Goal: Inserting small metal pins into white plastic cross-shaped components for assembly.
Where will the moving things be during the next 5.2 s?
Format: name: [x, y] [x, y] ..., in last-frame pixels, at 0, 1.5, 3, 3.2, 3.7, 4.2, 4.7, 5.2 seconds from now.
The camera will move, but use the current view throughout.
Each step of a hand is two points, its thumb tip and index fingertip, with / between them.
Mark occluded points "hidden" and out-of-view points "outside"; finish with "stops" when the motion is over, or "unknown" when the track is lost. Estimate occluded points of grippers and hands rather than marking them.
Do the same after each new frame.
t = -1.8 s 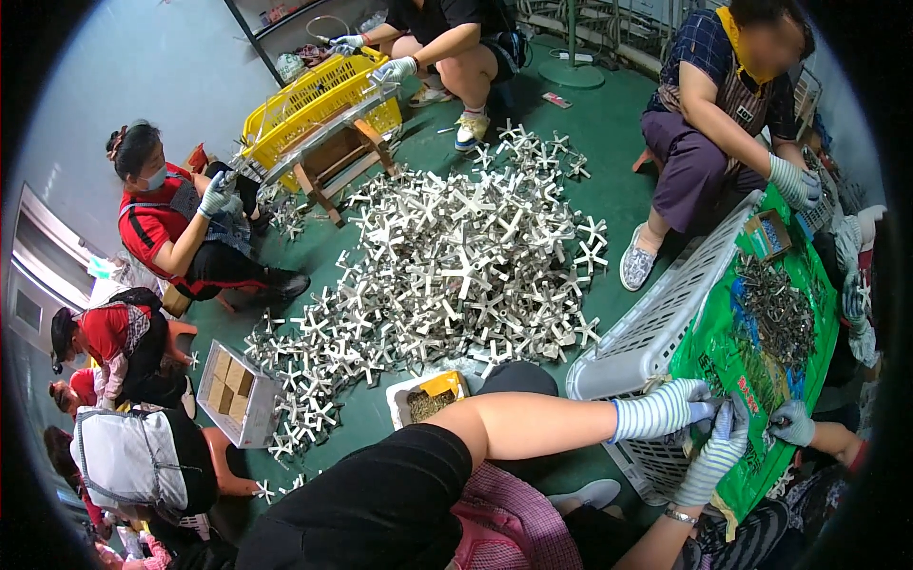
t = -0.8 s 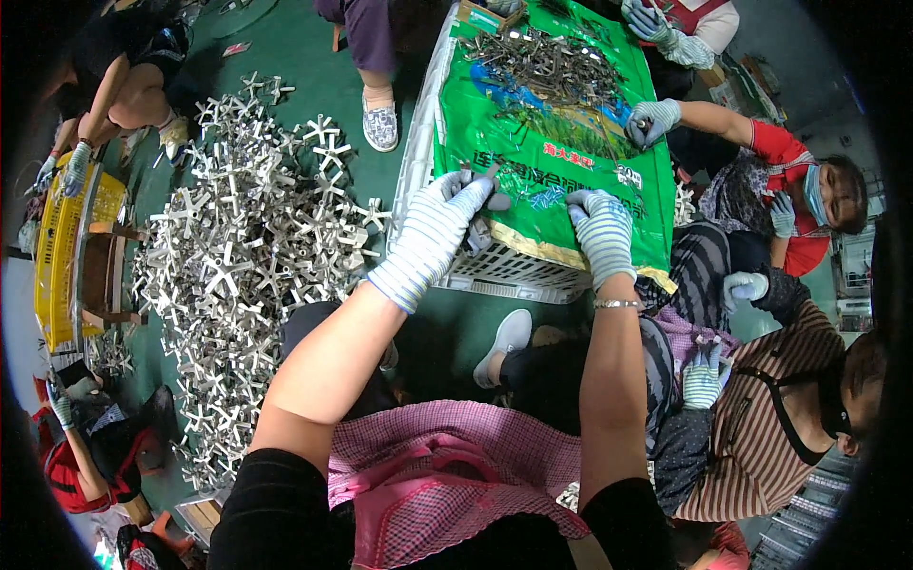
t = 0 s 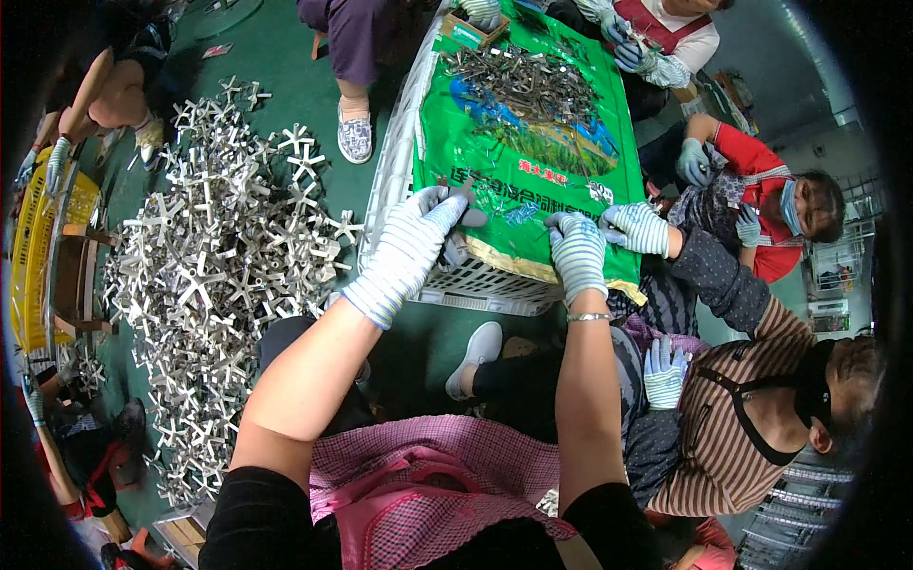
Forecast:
flat metal hinge piece: [465, 191] [469, 197] [482, 194] [480, 195] [475, 199] [488, 208] [499, 210] [516, 216]
left hand: [463, 194]/[468, 195] [469, 199]/[477, 204] [476, 194]/[482, 205] [483, 193]/[485, 202] [473, 201]/[476, 211] [486, 214]/[490, 219] [491, 217]/[494, 215] [516, 229]/[519, 215]
right hand: [553, 232]/[551, 224] [542, 210]/[541, 197] [557, 215]/[557, 201] [572, 222]/[576, 203] [525, 217]/[528, 194] [511, 210]/[524, 183] [509, 211]/[535, 179] [535, 210]/[536, 194]

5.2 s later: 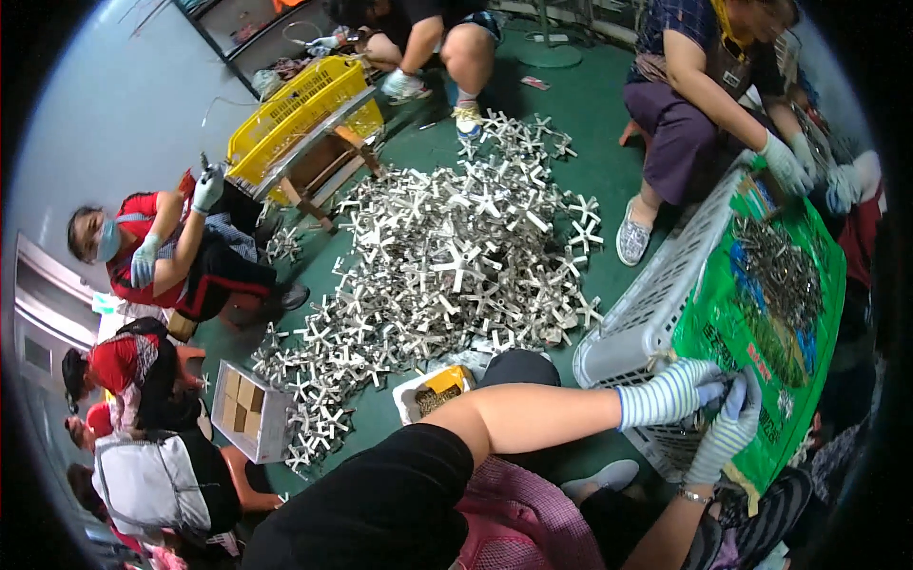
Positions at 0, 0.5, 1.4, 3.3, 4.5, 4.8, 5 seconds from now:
flat metal hinge piece: [723, 379] [728, 376] hidden [478, 353] hidden hidden hidden
left hand: [719, 390]/[725, 380] [720, 391]/[722, 384] [733, 354]/[732, 366] [447, 373]/[444, 357] [186, 273]/[187, 281] [188, 271]/[188, 280] [179, 266]/[179, 276]
right hand: [738, 382]/[744, 370] [739, 377]/[748, 368] [770, 445]/[778, 433] [492, 355]/[493, 333] [627, 428]/[636, 419] [621, 429]/[625, 422] [623, 427]/[628, 419]

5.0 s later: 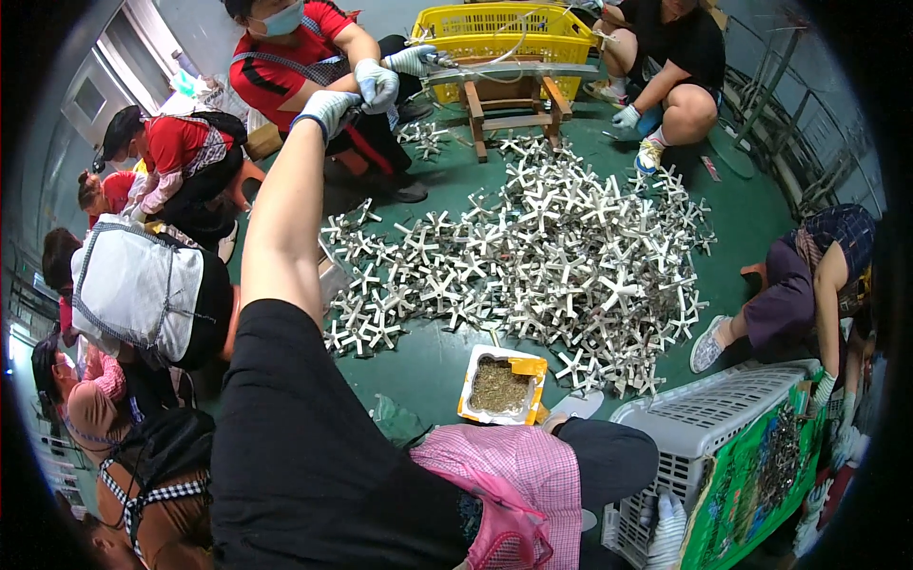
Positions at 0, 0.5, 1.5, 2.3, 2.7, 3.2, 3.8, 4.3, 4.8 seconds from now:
flat metal hinge piece: hidden hidden hidden [710, 478] [704, 488] [705, 506] hidden hidden hidden
small dark metal strip: hidden hidden hidden hidden hidden hidden [818, 405] [761, 147] [707, 120]
left hand: [351, 94]/[344, 104] [713, 326]/[703, 322] [724, 494]/[731, 484] [723, 469]/[718, 463] [716, 474]/[708, 470] [718, 490]/[708, 486] [699, 500]/[697, 493] [725, 509]/[723, 501] [742, 518]/[753, 525]
right hand: [666, 493]/[660, 489] [675, 478]/[678, 464] [694, 494]/[705, 481] [710, 491]/[713, 488] [728, 519]/[733, 514] [719, 528]/[722, 522] [826, 417]/[827, 412] [779, 154]/[773, 144] [721, 133]/[718, 127]

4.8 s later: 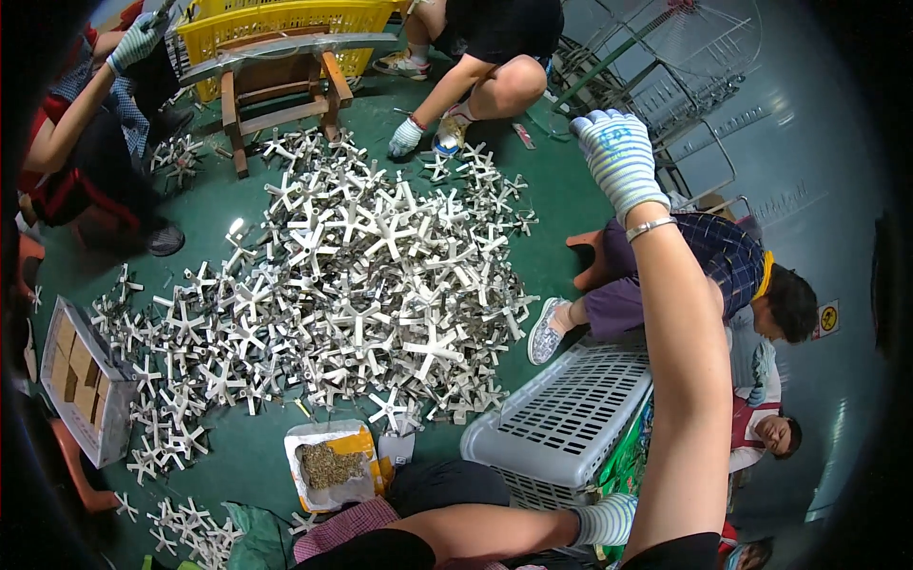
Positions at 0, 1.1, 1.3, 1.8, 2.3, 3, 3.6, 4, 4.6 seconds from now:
flat metal hinge piece: hidden hidden hidden [653, 482] [604, 499] [597, 522] outside outside [649, 511]
bunch of white cross-shaped components: hidden hidden hidden hidden [665, 484] [665, 484] [482, 430] [488, 379] [438, 277]
left hand: [651, 523]/[664, 521] [620, 493]/[616, 479] [630, 520]/[623, 510] [648, 466]/[639, 470] [607, 504]/[599, 496] [584, 524]/[578, 517] outside outside/[643, 567] [635, 510]/[662, 492]
right hand: [585, 136]/[580, 125] [564, 149]/[557, 124] [595, 235]/[587, 206] [678, 495]/[685, 485] [617, 505]/[625, 496] [589, 544]/[625, 521] [525, 461]/[528, 445] [528, 402]/[524, 389] [453, 314]/[458, 296]

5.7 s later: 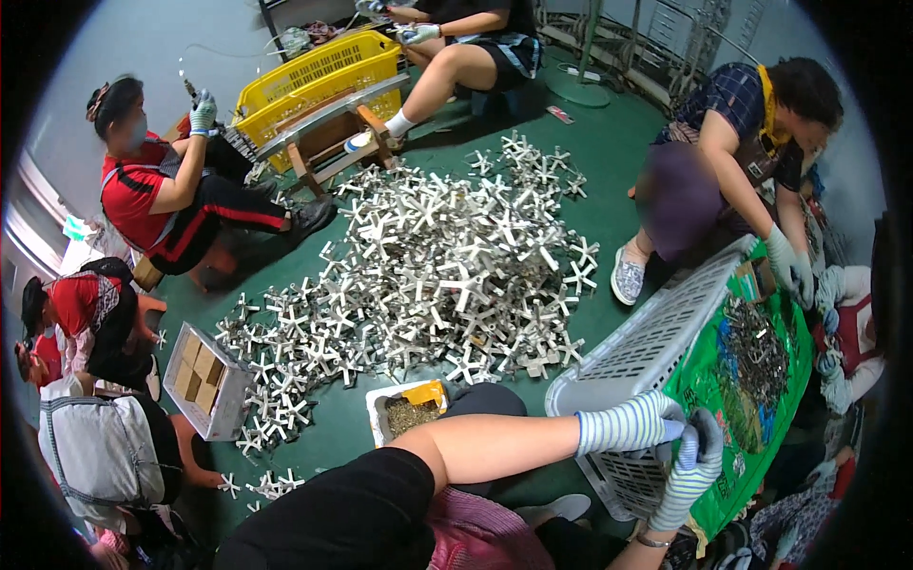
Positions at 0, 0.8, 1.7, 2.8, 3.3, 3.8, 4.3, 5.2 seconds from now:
flat metal hinge piece: [685, 423] hidden [701, 417] [702, 416] [693, 418] [676, 390] [696, 423] [694, 446]
left hand: [686, 427]/[680, 431] [684, 420]/[682, 412] [698, 420]/[697, 416] [690, 421]/[691, 416] [689, 421]/[689, 418] [674, 399]/[677, 390] [694, 424]/[698, 403] [690, 440]/[704, 425]
right hand: [691, 431]/[698, 417] [716, 435]/[728, 423] [713, 450]/[713, 449] [698, 432]/[699, 424] [690, 440]/[692, 428] [689, 411]/[694, 402] [703, 435]/[719, 421] [700, 438]/[710, 427]

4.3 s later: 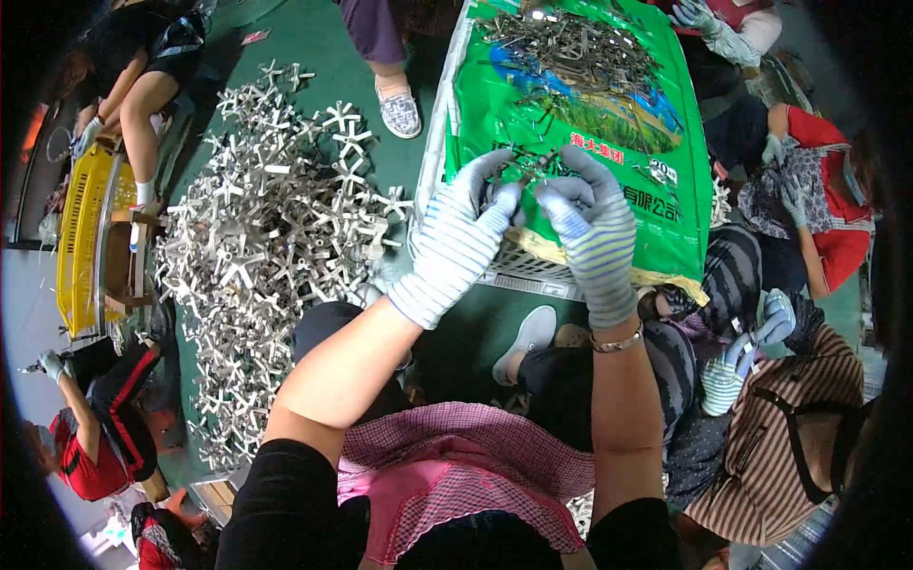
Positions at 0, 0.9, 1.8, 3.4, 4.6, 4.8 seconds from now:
flat metal hinge piece: [524, 184] [544, 214] [553, 228] [486, 234] [492, 226] [494, 235]
left hand: [519, 189]/[509, 158] [525, 214]/[529, 180] [531, 222]/[538, 190] [495, 188]/[506, 184] [499, 205]/[506, 186] [505, 211]/[511, 192]
right hand: [546, 191]/[561, 156] [547, 197]/[552, 172] [548, 197]/[556, 169] [653, 214]/[649, 204] [588, 197]/[593, 191] [592, 194]/[597, 184]

